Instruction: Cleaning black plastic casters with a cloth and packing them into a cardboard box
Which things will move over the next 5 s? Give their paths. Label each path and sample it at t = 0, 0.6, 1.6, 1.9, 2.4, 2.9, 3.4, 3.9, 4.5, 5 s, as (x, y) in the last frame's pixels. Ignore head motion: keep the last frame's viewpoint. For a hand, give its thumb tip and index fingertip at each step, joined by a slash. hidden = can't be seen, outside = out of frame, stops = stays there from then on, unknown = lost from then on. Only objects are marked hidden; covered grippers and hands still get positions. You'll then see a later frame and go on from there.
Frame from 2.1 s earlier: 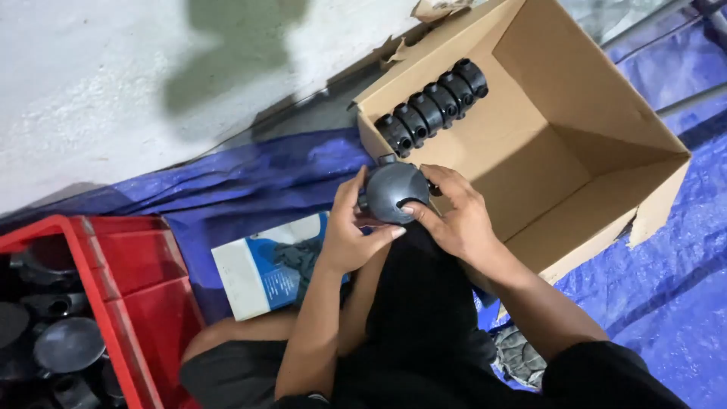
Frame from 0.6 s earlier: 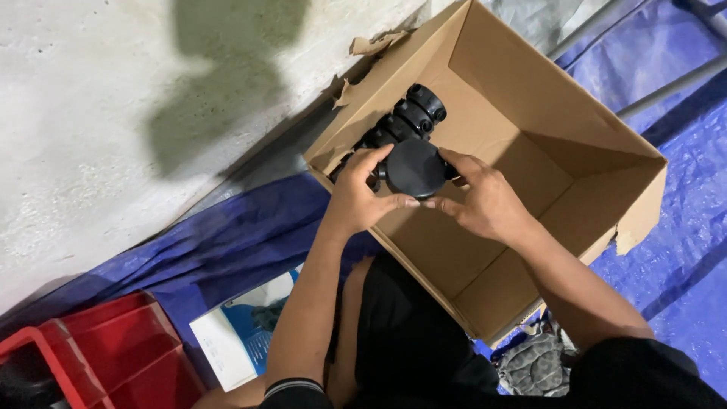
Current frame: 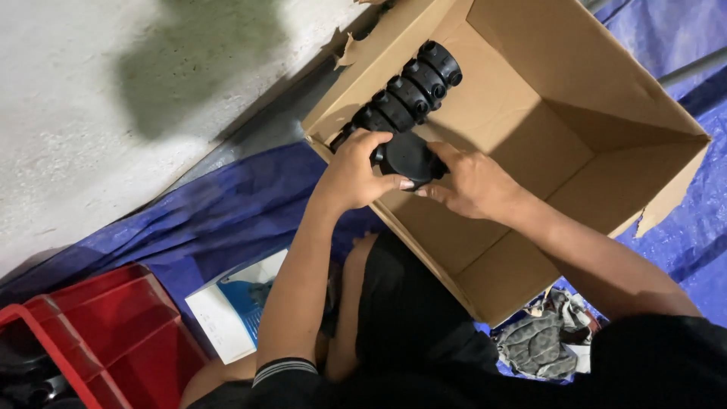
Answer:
round black plastic caster: (409, 159) (402, 160) (466, 63) (475, 56) (480, 41) (477, 45) (479, 39) (478, 38) (465, 49) (467, 47)
left hand: (409, 182)/(388, 136) (399, 174)/(387, 138) (471, 64)/(456, 32) (477, 53)/(463, 25) (477, 33)/(470, 5) (476, 43)/(468, 6) (467, 60)/(471, 18) (456, 62)/(470, 26) (449, 68)/(464, 44) (450, 71)/(464, 54)
right hand: (423, 193)/(430, 147) (415, 189)/(422, 155) (472, 96)/(487, 61) (478, 85)/(491, 53) (480, 70)/(492, 42) (475, 69)/(488, 45) (478, 65)/(493, 40) (477, 64)/(494, 39) (471, 80)/(478, 54) (474, 71)/(482, 43)

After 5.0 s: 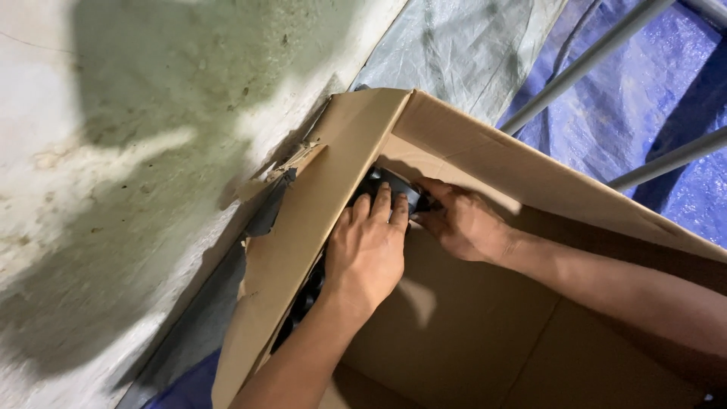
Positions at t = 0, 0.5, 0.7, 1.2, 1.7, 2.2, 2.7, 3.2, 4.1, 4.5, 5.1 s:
round black plastic caster: (401, 191) (401, 190) (409, 197) (406, 189) (397, 187) (395, 186) (395, 183) (387, 195) (376, 232) stops
left hand: (390, 235)/(400, 202) (387, 237)/(399, 200) (387, 238)/(397, 200) (388, 236)/(403, 191) (390, 230)/(392, 194) (392, 232)/(396, 199) (393, 231)/(397, 195) (387, 273)/(396, 211) outside outside outside
right hand: (419, 213)/(418, 175) (415, 214)/(416, 172) (413, 224)/(416, 174) (417, 222)/(414, 167) (415, 213)/(415, 181) (415, 203)/(419, 176) (416, 208)/(416, 177) (416, 220)/(405, 180) outside outside outside

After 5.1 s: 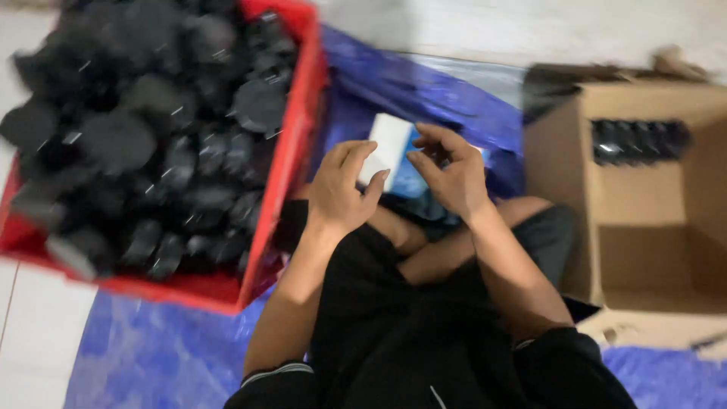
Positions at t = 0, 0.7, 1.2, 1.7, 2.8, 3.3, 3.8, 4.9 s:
round black plastic caster: hidden (250, 169) (250, 169) (235, 178) (253, 177) (380, 158) (453, 162) (441, 180)
dark teal cloth: (423, 207) (423, 207) (423, 207) (423, 207) (423, 207) (423, 207) (423, 207) (479, 178)
left hand: (385, 171)/(375, 143) (212, 209)/(188, 193) (211, 185)/(187, 163) (181, 190)/(149, 172) (230, 192)/(161, 159) (388, 174)/(356, 109) (468, 184)/(460, 120) (451, 198)/(435, 148)
right hand: (413, 155)/(419, 128) (241, 191)/(233, 168) (199, 165)/(182, 145) (199, 174)/(185, 141) (207, 155)/(206, 128) (391, 137)/(402, 112) (488, 143)/(502, 127) (482, 175)/(478, 158)

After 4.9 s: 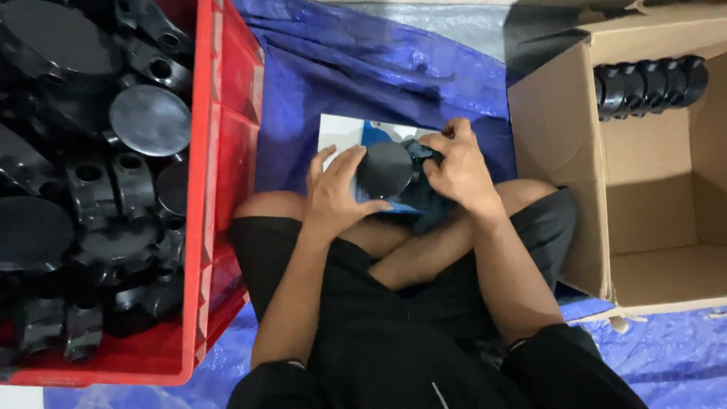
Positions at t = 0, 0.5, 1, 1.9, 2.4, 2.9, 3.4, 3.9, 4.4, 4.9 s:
round black plastic caster: (385, 169) (381, 171) (376, 171) (372, 169) (370, 169) (379, 166) (380, 165) (382, 163) (380, 157) (378, 153)
dark teal cloth: (425, 170) (396, 147) (389, 158) (390, 152) (391, 149) (409, 160) (406, 162) (413, 174) (405, 191) (405, 175)
left hand: (391, 211)/(360, 150) (395, 204)/(375, 143) (384, 197)/(368, 144) (392, 196)/(370, 142) (392, 207)/(372, 144) (395, 202)/(371, 137) (392, 206)/(371, 139) (392, 200)/(368, 136) (387, 193)/(358, 134) (392, 190)/(352, 129)
right hand: (429, 162)/(421, 142) (396, 177)/(398, 139) (376, 181)/(379, 179) (379, 174)/(375, 166) (382, 160)/(376, 148) (409, 151)/(404, 147) (404, 153)/(403, 145) (410, 145)/(411, 140) (404, 150)/(405, 143) (396, 158)/(398, 152)

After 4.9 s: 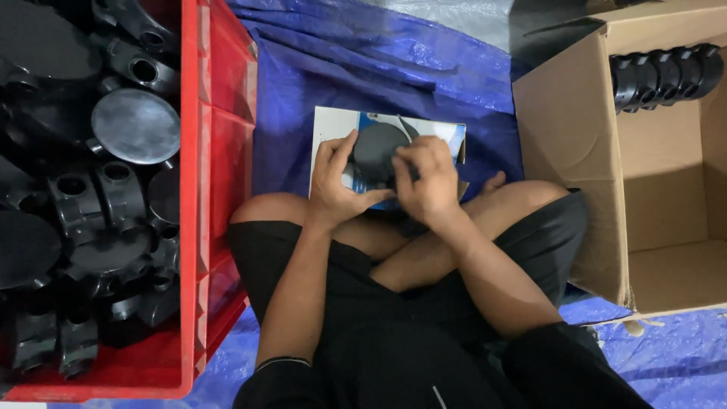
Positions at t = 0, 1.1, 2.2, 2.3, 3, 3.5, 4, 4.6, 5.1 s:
round black plastic caster: (378, 153) (373, 157) (373, 162) (366, 160) (372, 157) (370, 152) (369, 159) (365, 157) (370, 168)
dark teal cloth: (407, 175) (395, 153) (395, 150) (394, 141) (397, 148) (400, 150) (392, 147) (384, 187) (385, 203)
left hand: (394, 191)/(350, 128) (384, 194)/(358, 135) (391, 198)/(363, 136) (383, 189)/(362, 136) (391, 187)/(356, 134) (386, 182)/(349, 133) (388, 194)/(355, 134) (364, 173)/(362, 133) (378, 178)/(372, 140)
right hand: (397, 157)/(399, 151) (380, 166)/(383, 166) (388, 145)/(391, 131) (367, 169)/(366, 152) (386, 151)/(394, 127) (378, 171)/(379, 157) (385, 157)/(386, 144) (384, 160)/(387, 137) (381, 169)/(377, 147)

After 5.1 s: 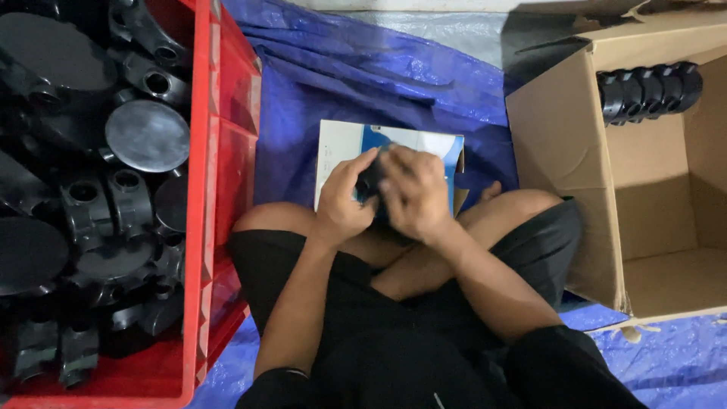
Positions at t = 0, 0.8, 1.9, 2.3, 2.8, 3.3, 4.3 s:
round black plastic caster: (373, 177) (375, 164) (379, 178) (381, 174) (380, 174) (377, 171) (384, 165)
dark teal cloth: (387, 211) (387, 202) (391, 215) (398, 217) (397, 213) (399, 188) (401, 195)
left hand: (380, 187)/(375, 151) (362, 184)/(372, 158) (374, 186)/(375, 158) (385, 200)/(374, 150) (383, 200)/(367, 144) (368, 178)/(369, 145) (378, 177)/(372, 150)
right hand: (383, 179)/(380, 157) (379, 184)/(377, 166) (390, 180)/(384, 161) (374, 183)/(389, 152) (376, 186)/(388, 162) (381, 181)/(389, 166) (378, 190)/(376, 182)

